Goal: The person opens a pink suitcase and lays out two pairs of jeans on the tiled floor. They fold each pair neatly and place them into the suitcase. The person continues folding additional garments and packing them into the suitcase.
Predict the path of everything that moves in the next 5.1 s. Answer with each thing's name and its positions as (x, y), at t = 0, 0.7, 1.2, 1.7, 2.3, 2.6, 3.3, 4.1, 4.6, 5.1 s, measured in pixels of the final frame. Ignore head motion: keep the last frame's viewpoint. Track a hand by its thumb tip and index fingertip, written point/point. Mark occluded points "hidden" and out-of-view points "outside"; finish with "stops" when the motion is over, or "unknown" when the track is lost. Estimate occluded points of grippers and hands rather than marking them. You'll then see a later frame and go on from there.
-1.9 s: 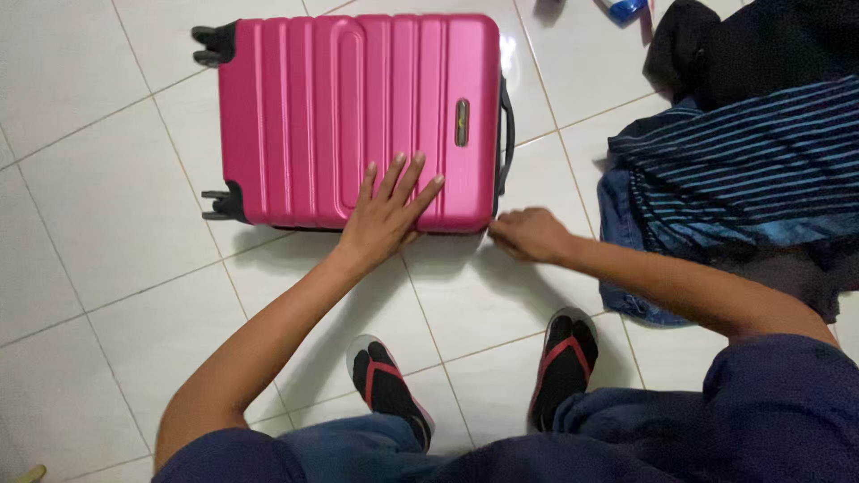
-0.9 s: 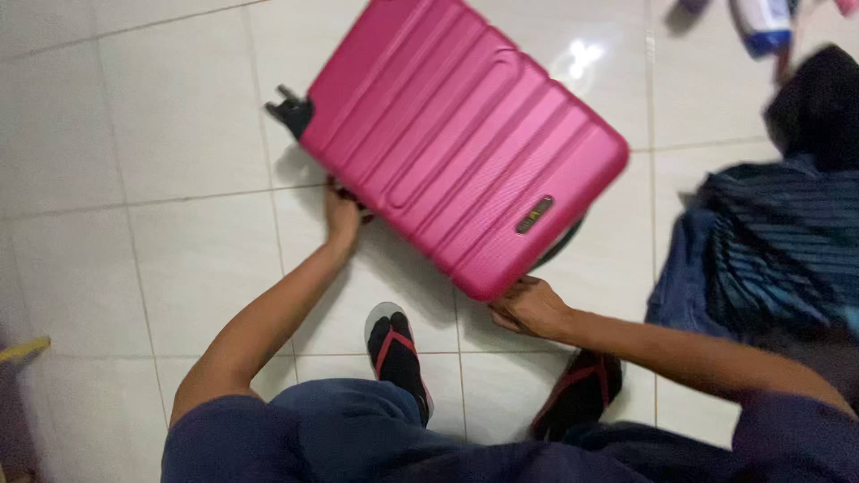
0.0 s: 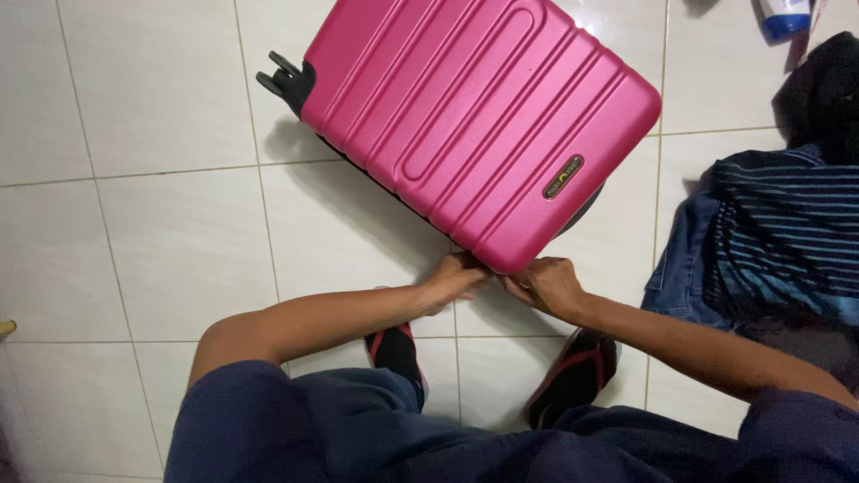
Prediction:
pink hard-shell suitcase: (476, 118) (476, 117) (464, 121) (445, 113) (409, 123) (409, 96) (422, 70) (468, 67) (477, 104) (520, 100)
left hand: (489, 270)/(491, 258) (485, 261)/(494, 270) (474, 259)/(480, 273) (424, 251)/(427, 264) (363, 246)/(364, 261) (360, 246)/(364, 249) (379, 236)/(368, 219) (360, 68)/(364, 83) (392, 142)/(403, 141) (477, 229)/(484, 210)
right hand: (506, 277)/(520, 280) (517, 283)/(519, 274) (548, 263)/(560, 261) (590, 199)/(603, 199) (578, 175)/(587, 166) (563, 117)/(571, 108) (585, 74)/(588, 69) (579, 65)/(577, 1) (598, 53)/outside (616, 109)/(653, 26)

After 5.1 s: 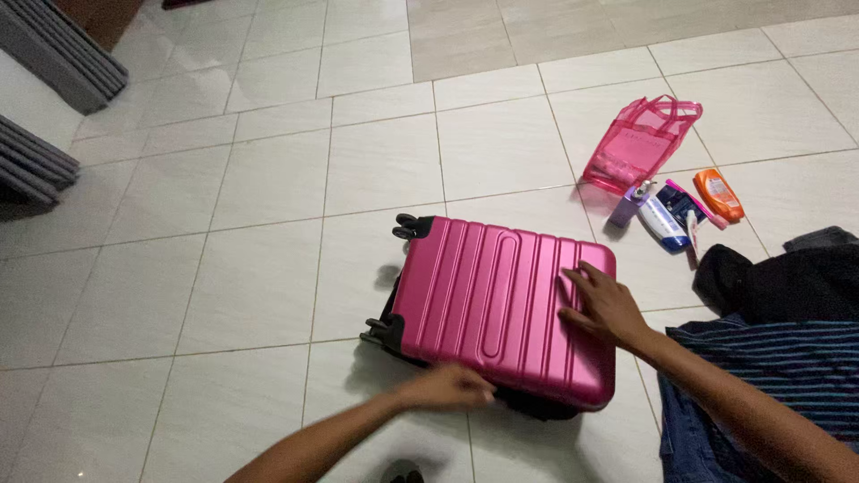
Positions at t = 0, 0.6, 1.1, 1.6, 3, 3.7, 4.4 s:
pink hard-shell suitcase: (503, 311) (505, 315) (527, 321) (522, 290) (449, 282) (452, 272) (439, 269)
left hand: (487, 403)/(491, 392) (424, 331)/(399, 301) (430, 347)/(409, 296) (446, 320)/(410, 240) (286, 253)/(274, 268) (311, 322)/(301, 343) (355, 334)/(355, 305)
right hand: (564, 313)/(569, 270) (599, 336)/(603, 326) (661, 283)/(636, 294) (693, 203)/(638, 219) (593, 327)/(601, 305) (595, 246)/(589, 226) (554, 273)/(552, 243)

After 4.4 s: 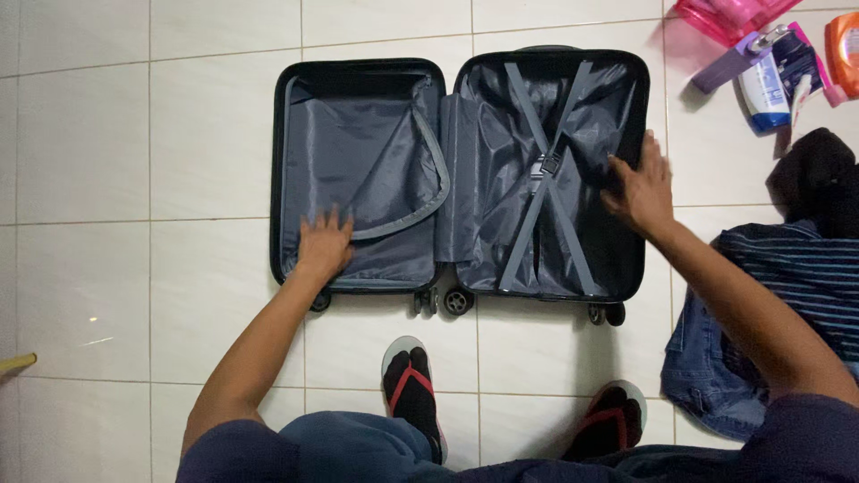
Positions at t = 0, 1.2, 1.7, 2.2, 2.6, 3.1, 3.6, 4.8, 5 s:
left hand: (352, 250)/(351, 215) (548, 165)/(549, 154) (550, 173)/(553, 158) (553, 169)/(554, 173) (553, 167)/(552, 175) (556, 168)/(552, 176) (547, 172)/(549, 172) (562, 205)/(550, 213) (549, 240)/(541, 235)
right hand: (605, 195)/(613, 154) (559, 164)/(560, 169) (558, 166)/(555, 172) (555, 159)/(557, 168) (556, 155)/(558, 162) (561, 150)/(565, 171) (567, 148)/(558, 166) (566, 157)/(561, 151) (552, 195)/(554, 187)

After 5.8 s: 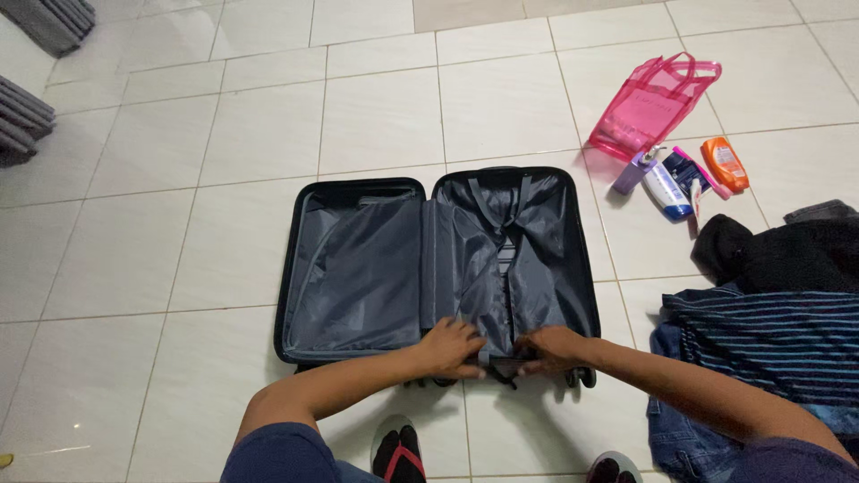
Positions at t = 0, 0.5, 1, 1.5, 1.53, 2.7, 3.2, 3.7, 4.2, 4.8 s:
left hand: (479, 374)/(483, 340) (455, 360)/(466, 349) (457, 360)/(464, 349) (465, 367)/(474, 346) (466, 367)/(476, 345) (464, 360)/(463, 343) (463, 358)/(461, 340) (463, 354)/(458, 338) (473, 360)/(458, 340) (473, 362)/(471, 326)
right hand: (525, 374)/(518, 348) (539, 358)/(531, 350) (544, 347)/(524, 339) (527, 353)/(537, 342) (528, 350)/(536, 338) (536, 338)/(530, 322) (534, 329)/(538, 307) (544, 311)/(540, 294) (539, 306)/(547, 302) (524, 335)/(520, 321)

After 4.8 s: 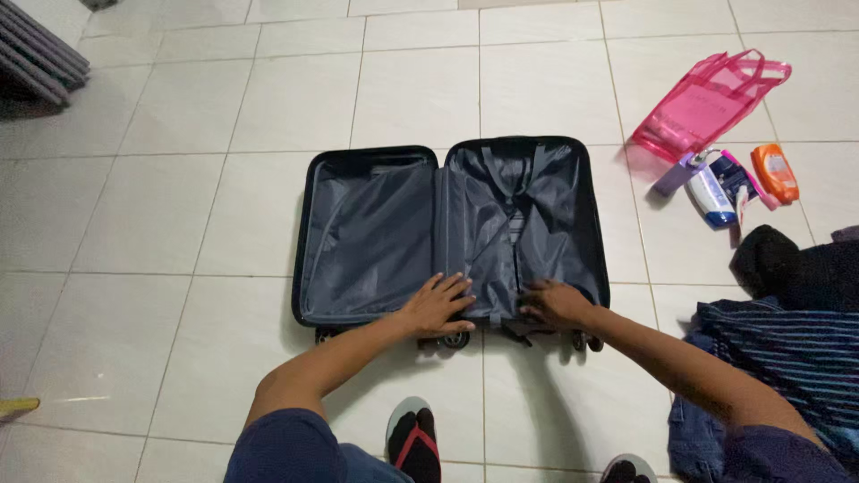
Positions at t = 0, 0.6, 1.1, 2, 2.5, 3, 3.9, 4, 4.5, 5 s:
pink hard-shell suitcase: (451, 236) (449, 230) (457, 234) (466, 238) (470, 235) (468, 235) (463, 232) (462, 236) (453, 239) (454, 238)
left hand: (470, 328)/(471, 297) (344, 288)/(305, 271) (333, 291)/(320, 286) (319, 299)/(308, 301) (312, 293)/(305, 300) (307, 294)/(303, 303) (312, 291)/(304, 286) (321, 279)/(308, 274) (479, 280)/(475, 274) (509, 326)/(511, 290)
right hand: (523, 311)/(521, 298) (516, 298)/(519, 289) (516, 290)/(516, 284) (325, 310)/(323, 307) (315, 311)/(313, 304) (319, 312)/(316, 306) (437, 312)/(425, 303) (448, 294)/(444, 287) (492, 246)/(486, 253) (510, 270)/(516, 248)

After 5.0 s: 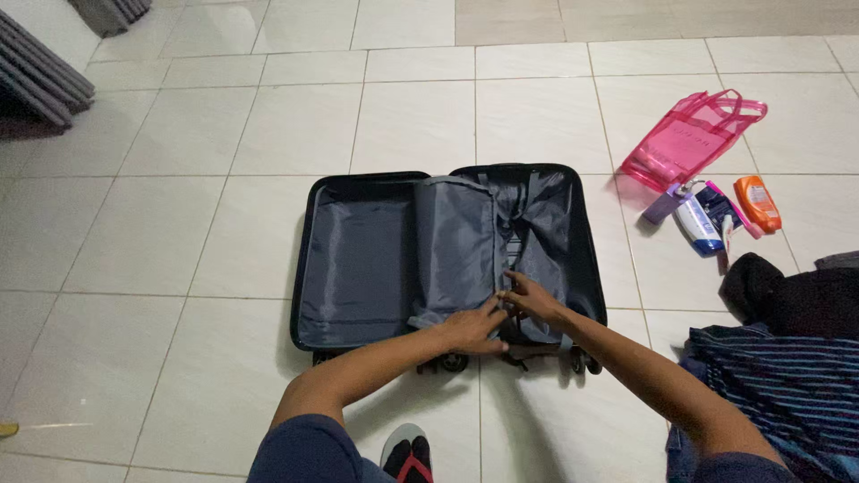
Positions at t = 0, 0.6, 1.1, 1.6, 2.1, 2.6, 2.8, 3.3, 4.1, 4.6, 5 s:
pink hard-shell suitcase: (448, 263) (459, 273) (430, 274) (415, 230) stops
blue striped shirt: (785, 386) (785, 386) (785, 386) (785, 386) (785, 386) (848, 401) (833, 429) (824, 417) (762, 407) outside (631, 449)
left hand: (502, 348)/(503, 314) (499, 353)/(497, 329) (534, 338)/(534, 325) (574, 423)/(586, 412) (674, 358)/(682, 328) (762, 386)/(771, 361) (720, 469)/(756, 450) (711, 446)/(718, 441) (691, 440)/(696, 435) outside (542, 456)/(545, 436)
right hand: (502, 294)/(508, 273) (508, 314)/(501, 287) (548, 295)/(547, 276) (680, 478)/(697, 457) outside/(785, 478) (806, 449)/(847, 449) (805, 460)/(851, 450) (854, 456)/outside outside outside/(658, 474) (707, 472)/(686, 441)

